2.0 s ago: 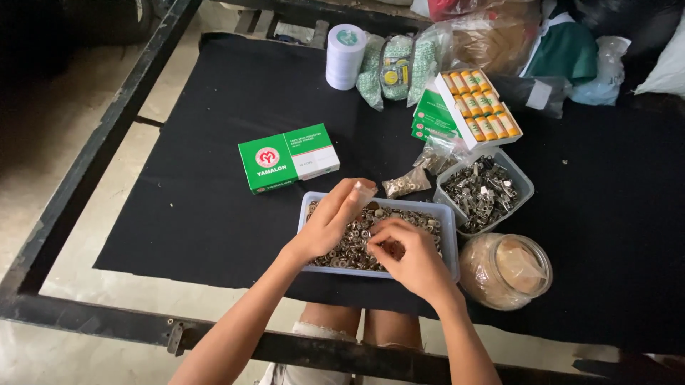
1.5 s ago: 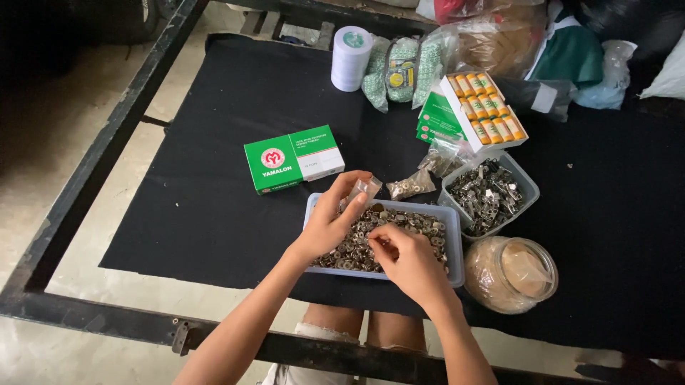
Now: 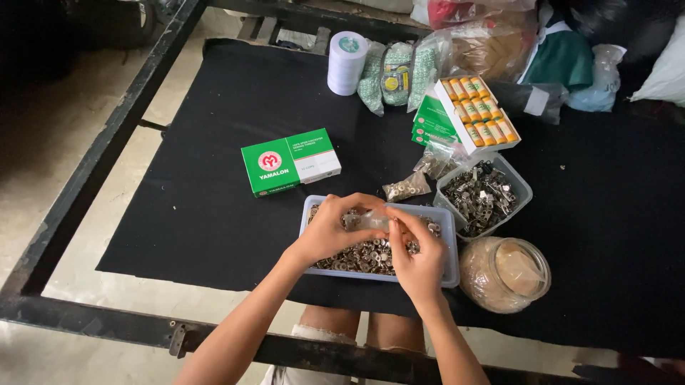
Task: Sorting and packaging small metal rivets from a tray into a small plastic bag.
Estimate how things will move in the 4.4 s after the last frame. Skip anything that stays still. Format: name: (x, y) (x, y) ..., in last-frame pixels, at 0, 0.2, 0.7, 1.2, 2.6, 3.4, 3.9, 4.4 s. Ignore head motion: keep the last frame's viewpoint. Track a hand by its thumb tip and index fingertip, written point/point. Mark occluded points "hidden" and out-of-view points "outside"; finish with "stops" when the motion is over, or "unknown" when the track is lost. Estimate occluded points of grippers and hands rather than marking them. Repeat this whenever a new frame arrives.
small clear plastic bag of rivets: (366, 221) (367, 220) (364, 212) (363, 213) (323, 191) (329, 195) (332, 199) (356, 217)
left hand: (389, 238)/(389, 204) (387, 234)/(386, 202) (372, 209)/(376, 198) (365, 199)/(377, 203) (308, 164)/(334, 159) (312, 161)/(347, 168) (325, 166)/(355, 175) (379, 231)/(382, 218)
right hand: (393, 221)/(389, 208) (389, 222)/(389, 216) (397, 231)/(392, 220) (386, 259)/(380, 257) (319, 252)/(326, 232) (321, 259)/(323, 242) (342, 242)/(336, 236) (381, 227)/(379, 219)

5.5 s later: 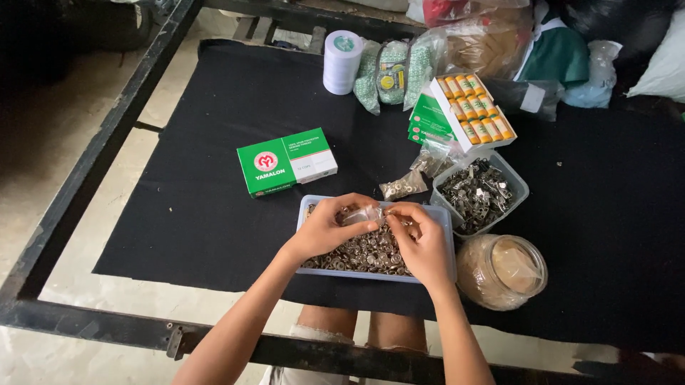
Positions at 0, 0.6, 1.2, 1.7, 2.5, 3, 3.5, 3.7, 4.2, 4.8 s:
small clear plastic bag of rivets: (360, 217) (353, 207) (357, 217) (352, 214) (347, 205) (353, 214) (360, 211) (360, 211) (364, 218) (373, 199)
left hand: (380, 224)/(380, 205) (359, 195)/(367, 203) (357, 201)/(361, 217) (351, 191)/(363, 209) (365, 195)/(360, 208) (357, 197)/(366, 222) (370, 207)/(376, 200) (372, 208)/(378, 201) (378, 219)/(385, 210) (374, 226)/(372, 208)
right hand: (390, 217)/(387, 212) (392, 216)/(386, 209) (357, 252)/(373, 222) (375, 228)/(371, 220) (363, 251)/(368, 232) (381, 224)/(370, 217) (384, 222)/(382, 215) (385, 224)/(384, 212) (384, 220)/(384, 213) (411, 212)/(409, 208)

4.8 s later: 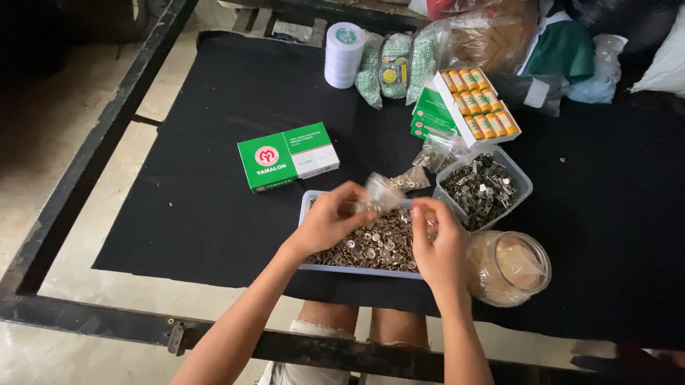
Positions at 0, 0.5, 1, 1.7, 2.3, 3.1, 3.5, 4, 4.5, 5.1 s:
small clear plastic bag of rivets: (378, 196) (363, 188) (356, 188) (359, 194) (358, 194) (359, 191) (362, 196) (351, 190) (358, 210) (359, 210)
left hand: (378, 222)/(376, 204) (362, 200)/(359, 193) (351, 206)/(344, 197) (366, 199)/(352, 182) (364, 186)/(350, 170) (354, 192)/(349, 205) (357, 188)/(353, 205) (343, 184)/(344, 191) (378, 231)/(380, 211) (373, 222)/(378, 214)
right hand: (417, 209)/(415, 205) (389, 228)/(381, 220) (415, 221)/(409, 213) (406, 228)/(395, 215) (395, 237)/(381, 222) (373, 252)/(376, 223) (378, 241)/(374, 226) (349, 257)/(349, 247) (390, 221)/(383, 212) (390, 225)/(381, 212)

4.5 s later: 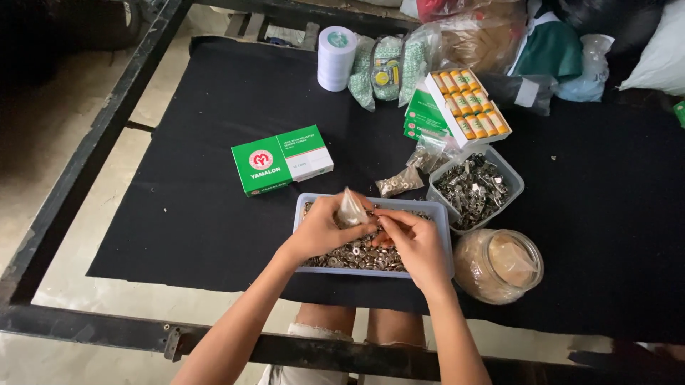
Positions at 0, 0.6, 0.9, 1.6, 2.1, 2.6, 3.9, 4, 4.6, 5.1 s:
small clear plastic bag of rivets: (350, 211) (351, 211) (345, 200) (354, 214) (357, 211) (360, 213) (383, 209) (378, 207) (378, 231) (372, 229)
left hand: (371, 231)/(372, 211) (365, 222)/(371, 215) (360, 209)/(354, 192) (369, 224)/(372, 212) (364, 224)/(372, 209) (380, 230)/(372, 207) (393, 222)/(395, 194) (384, 221)/(389, 194) (401, 230)/(409, 223) (396, 226)/(402, 215)
right hand: (382, 221)/(376, 212) (383, 225)/(373, 213) (352, 254)/(358, 221) (382, 238)/(370, 226) (385, 238)/(383, 233) (379, 250)/(379, 241) (404, 218)/(400, 206) (398, 223)/(402, 212) (393, 229)/(392, 225) (407, 218)/(400, 213)

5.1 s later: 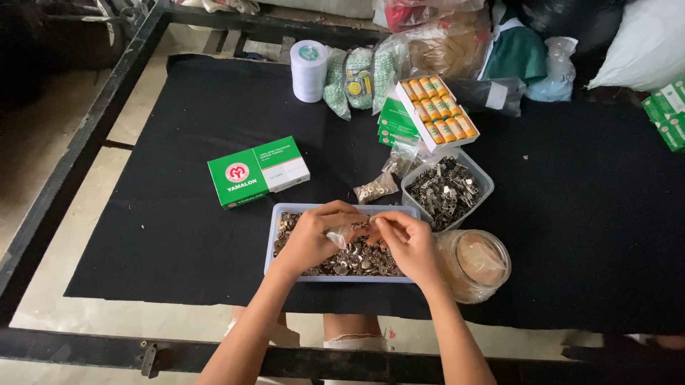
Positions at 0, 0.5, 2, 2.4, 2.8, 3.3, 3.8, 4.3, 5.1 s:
small clear plastic bag of rivets: (338, 236) (347, 235) (346, 213) (343, 209) (341, 206) (342, 207) (346, 210) (347, 211) (346, 216)
left hand: (361, 232)/(366, 221) (371, 245)/(372, 222) (352, 224)/(343, 224) (352, 219)/(341, 222) (343, 219)/(332, 208) (347, 219)/(335, 220) (354, 221)/(338, 220) (355, 222)/(339, 214) (355, 236)/(339, 207)
right hand: (374, 223)/(369, 219) (364, 235)/(358, 233) (369, 231)/(360, 225) (359, 244)/(358, 228) (373, 229)/(363, 223) (359, 239)/(361, 224) (360, 236)/(359, 225) (357, 243)/(354, 235) (365, 230)/(358, 223)

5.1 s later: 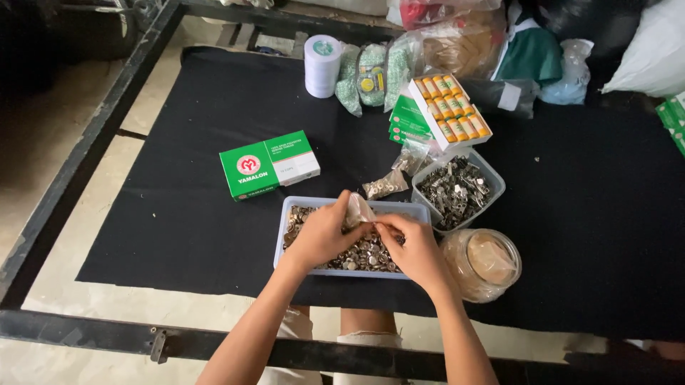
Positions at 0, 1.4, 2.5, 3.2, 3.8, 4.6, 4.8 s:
small clear plastic bag of rivets: (358, 212) (352, 220) (342, 211) (352, 224) (347, 210) (326, 195) (309, 190)
left hand: (366, 231)/(351, 203) (364, 229)/(358, 227) (351, 217)/(335, 225) (351, 234)/(357, 224) (350, 221)/(346, 212) (330, 188)/(322, 196) (313, 173)/(316, 172)
right hand: (378, 226)/(370, 219) (372, 233)/(370, 217) (357, 256)/(365, 223) (374, 236)/(365, 217) (357, 246)/(358, 223) (361, 236)/(352, 222) (318, 251)/(311, 241)

